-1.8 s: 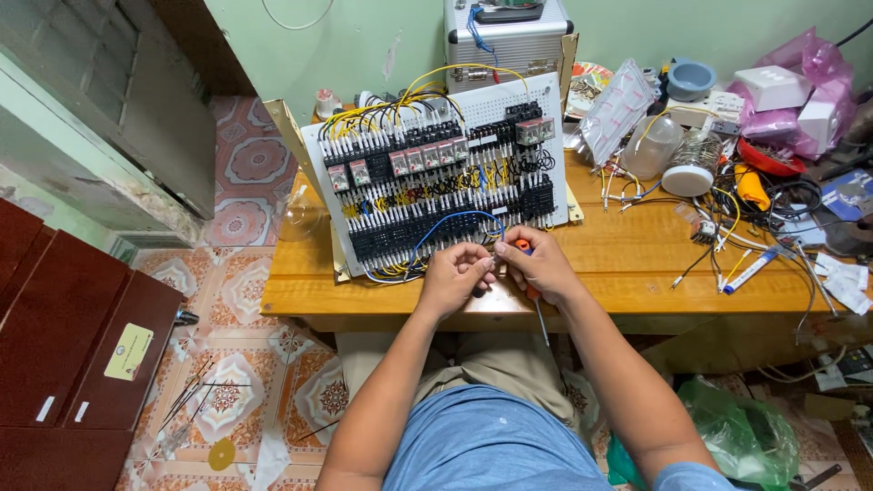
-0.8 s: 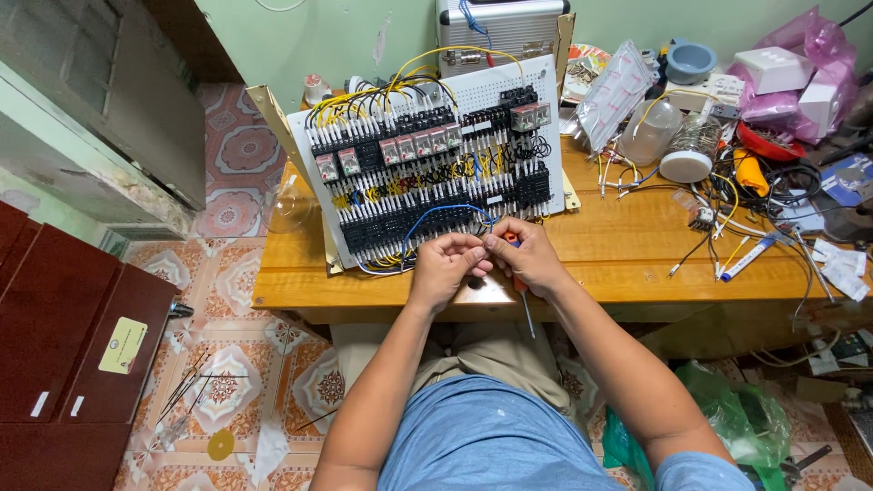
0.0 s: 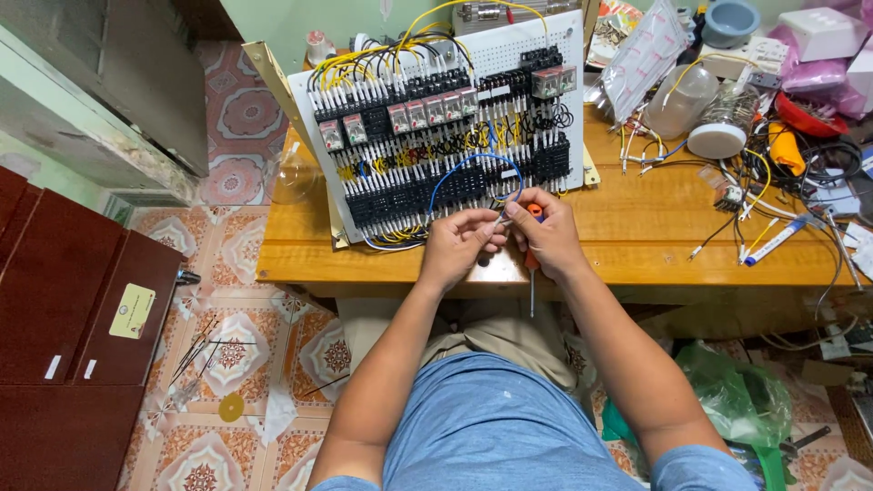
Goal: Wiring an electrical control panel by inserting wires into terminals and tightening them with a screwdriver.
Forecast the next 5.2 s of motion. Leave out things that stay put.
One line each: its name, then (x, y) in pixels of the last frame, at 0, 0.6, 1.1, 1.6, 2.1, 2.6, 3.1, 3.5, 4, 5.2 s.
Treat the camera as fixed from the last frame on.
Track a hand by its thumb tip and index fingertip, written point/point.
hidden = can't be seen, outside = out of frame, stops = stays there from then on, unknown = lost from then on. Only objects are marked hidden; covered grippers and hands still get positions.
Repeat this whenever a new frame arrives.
blue wire with white ferrules: (479, 155) (429, 198) (337, 50) (336, 65) (336, 68) (325, 65) (331, 61) (332, 63) (335, 66) (339, 81)
orange and blue screwdriver: (532, 261) (528, 267) (525, 268) (523, 270) (522, 266) (529, 253) (435, 80) (418, 82) stops
left hand: (493, 226)/(497, 213) (474, 190)/(476, 183) (392, 34)/(395, 28) (397, 53)/(399, 49) (394, 53)/(395, 50) (408, 58)/(408, 50) (405, 56)/(406, 53) (404, 56)/(407, 54) (405, 60)/(408, 56) (405, 59)/(398, 66)
right hand: (508, 206)/(509, 204) (509, 208)/(500, 210) (494, 214)/(494, 224) (491, 216)/(491, 227) (501, 219)/(497, 224) (544, 238)/(557, 239) (444, 94)/(450, 99) (423, 93)/(427, 100) (427, 93)/(427, 95) (417, 84)/(388, 76)

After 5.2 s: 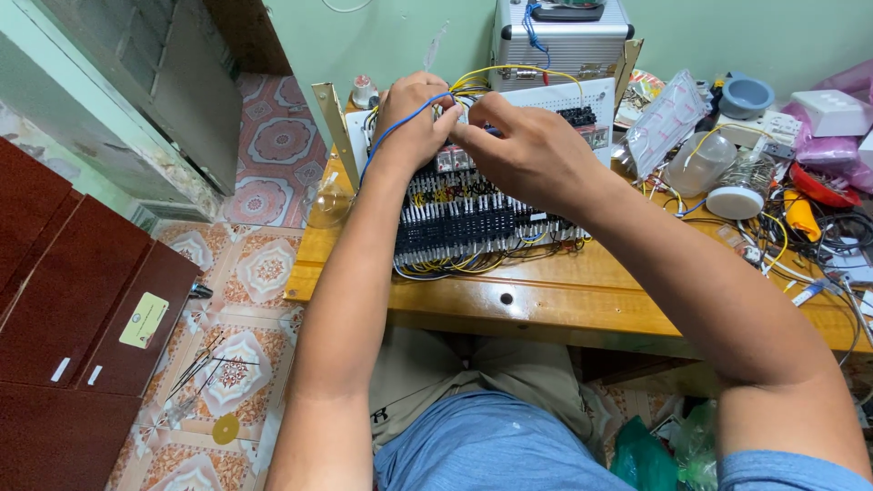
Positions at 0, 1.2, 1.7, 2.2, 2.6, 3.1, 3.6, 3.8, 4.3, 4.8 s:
blue wire with white ferrules: (397, 124) (398, 123) (403, 130) (404, 128) (403, 129) (402, 130) (400, 130) (401, 129) (401, 130) (380, 167)
orange and blue screwdriver: (486, 130) (488, 130) (489, 131) (485, 126) (478, 133) (481, 131) (477, 134) (476, 132) (453, 107) (404, 152)
left hand: (459, 110)/(451, 115) (461, 111)/(457, 111) (458, 111)/(461, 107) (442, 117)/(461, 109) (450, 114)/(458, 109) (456, 111)/(459, 111) (449, 116)/(459, 111) (442, 114)/(462, 109) (445, 102)/(444, 114) (452, 110)/(456, 109)
right hand: (481, 135)/(458, 127) (479, 141)/(469, 128) (469, 146)/(490, 134) (496, 139)/(476, 122) (454, 146)/(461, 94) (479, 129)/(472, 101) (473, 152)/(457, 96) (474, 130)/(468, 127) (459, 126)/(449, 94) (425, 162)/(406, 136)

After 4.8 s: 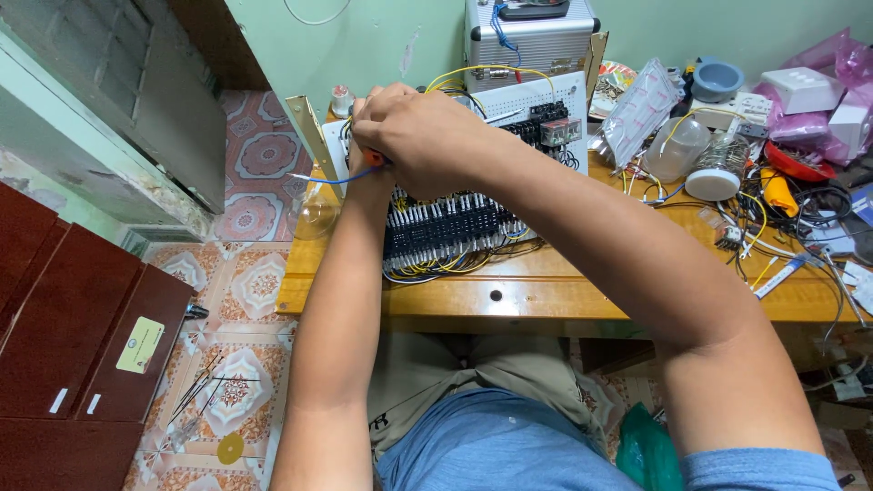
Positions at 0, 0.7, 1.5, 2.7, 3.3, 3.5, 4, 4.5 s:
blue wire with white ferrules: (357, 176) (488, 91) (507, 65) (491, 83) (478, 74) (477, 73) (482, 90) (482, 87)
orange and blue screwdriver: (378, 160) (580, 102) (598, 72) (601, 94) (615, 119) (615, 127) (604, 122) (645, 121)
left hand: (425, 114)/(429, 113) (434, 110)/(431, 112) (425, 118)/(445, 91) (564, 94)/(568, 94) (571, 70)/(567, 67) (570, 66)/(567, 65) (575, 80)/(569, 76) (564, 82)/(567, 79)
right hand: (400, 168)/(379, 143) (558, 122)/(543, 115) (557, 87)/(574, 92) (563, 106)/(576, 105) (577, 95)/(581, 97) (581, 94)/(584, 98) (564, 103)/(572, 100) (613, 80)/(613, 82)

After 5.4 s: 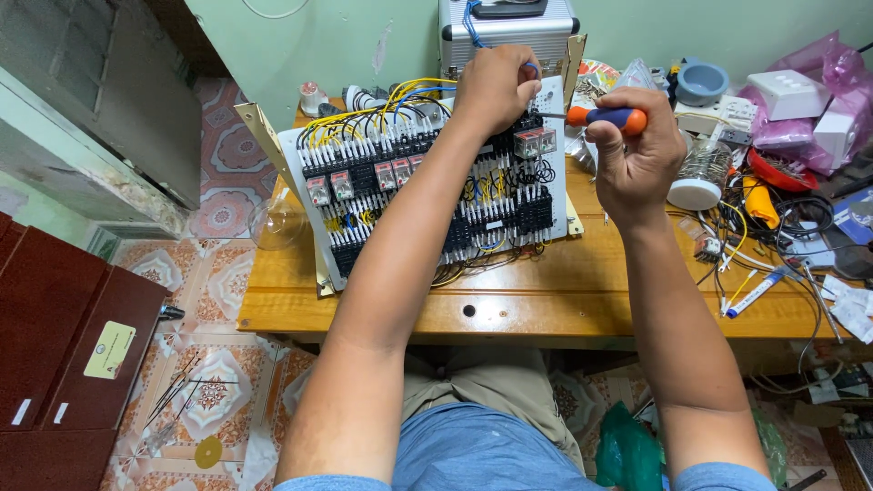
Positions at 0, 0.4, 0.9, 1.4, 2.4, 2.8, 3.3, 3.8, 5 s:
blue wire with white ferrules: (449, 89) (452, 86) (451, 88) (453, 88) (452, 89) (451, 89) (451, 87) (449, 89) (473, 59)
orange and blue screwdriver: (584, 117) (574, 120) (577, 120) (582, 124) (572, 124) (571, 122) (567, 118) (576, 121) (625, 256)
left hand: (539, 85)/(535, 80) (535, 86)/(533, 76) (534, 86)/(534, 79) (539, 92)/(539, 83) (536, 93)/(537, 86) (535, 94)/(536, 87) (535, 94)/(536, 87) (534, 95)/(533, 86) (407, 74)/(410, 92)
right hand: (599, 126)/(605, 106) (579, 124)/(575, 122) (571, 122)/(581, 111) (569, 123)/(574, 121) (576, 130)/(581, 90) (573, 116)/(583, 76) (568, 113)/(581, 75) (573, 113)/(603, 112) (655, 264)/(635, 255)

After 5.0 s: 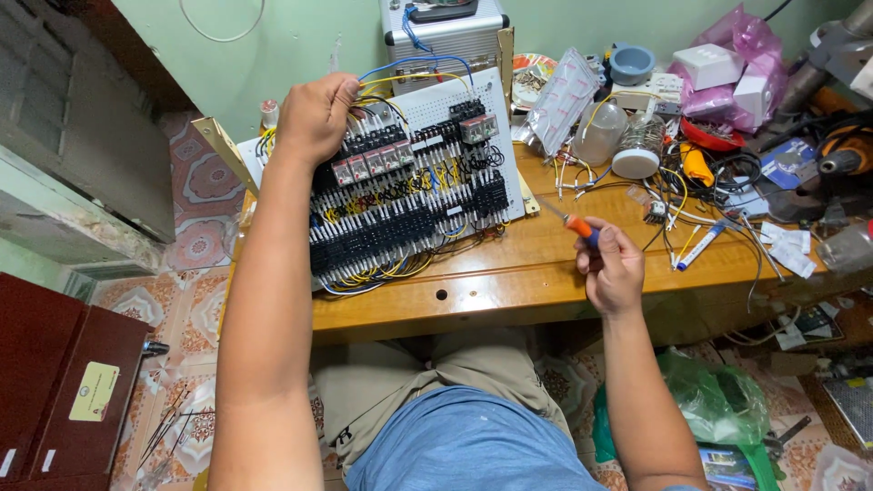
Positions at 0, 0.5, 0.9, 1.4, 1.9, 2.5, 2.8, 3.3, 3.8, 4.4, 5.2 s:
blue wire with white ferrules: (413, 59) (439, 49) (422, 54) (420, 54) (409, 56) (388, 56) stops
orange and blue screwdriver: (578, 226) (728, 261) (686, 257) (701, 195) (741, 150) (487, 87) (411, 79) (417, 56) (371, 100) stops
yellow wire with white ferrules: (685, 190) (685, 190) (685, 190) (689, 182) (706, 130) (424, 101) (366, 98) (300, 89) (292, 96) stops
left hand: (354, 79)/(361, 96) (368, 77)/(367, 90) (363, 89)/(363, 85) (376, 100)/(363, 86) (381, 101)/(370, 90) (350, 62)/(345, 78) (351, 97)/(355, 98) (339, 98)/(337, 96) (339, 102)/(331, 92) (335, 98)/(335, 100) (343, 106)/(342, 103)
right hand: (605, 229)/(588, 224) (696, 250)/(696, 241) (666, 254)/(676, 242) (685, 197)/(699, 195) (723, 139)/(723, 136) (448, 105)/(453, 102) (385, 94)/(391, 102) (376, 68)/(385, 79) (345, 121)/(357, 127) (356, 118)/(381, 124) (344, 114)/(358, 130)

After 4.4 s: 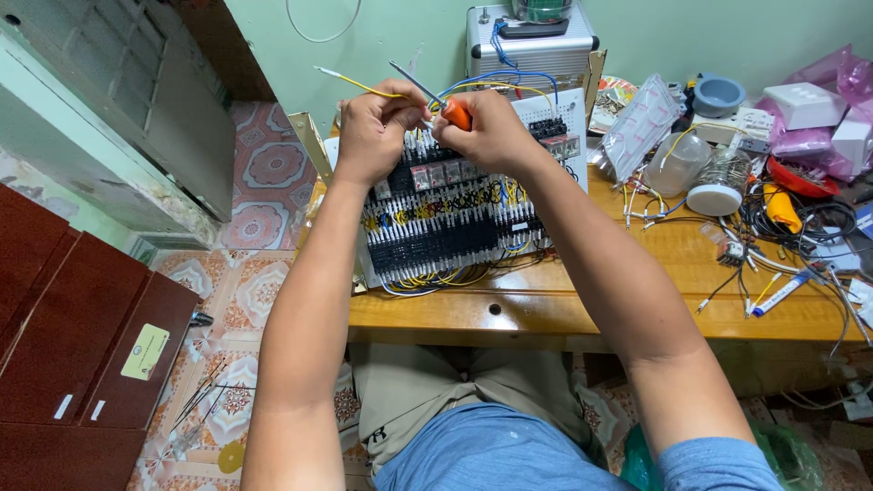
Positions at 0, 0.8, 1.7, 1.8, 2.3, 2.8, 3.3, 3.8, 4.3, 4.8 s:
orange and blue screwdriver: (454, 113) (450, 111) (462, 111) (475, 110) (504, 119) (465, 150) (457, 158) (455, 156) (456, 156) (448, 159)
yellow wire with white ferrules: (379, 93) (384, 95) (388, 86) (392, 86) (398, 93) stops
left hand: (423, 107)/(424, 109) (428, 114)/(428, 112) (424, 108)/(420, 114) (426, 112)/(423, 116) (430, 121)/(427, 123) stops
right hand: (438, 127)/(462, 136) (428, 122)/(439, 139) (450, 127)/(456, 108) (463, 124)/(469, 106) (506, 140)/(511, 99) (462, 154)/(470, 146) (455, 162)/(460, 162) (454, 162)/(460, 161) (456, 160)/(464, 156) (446, 163)/(442, 169)

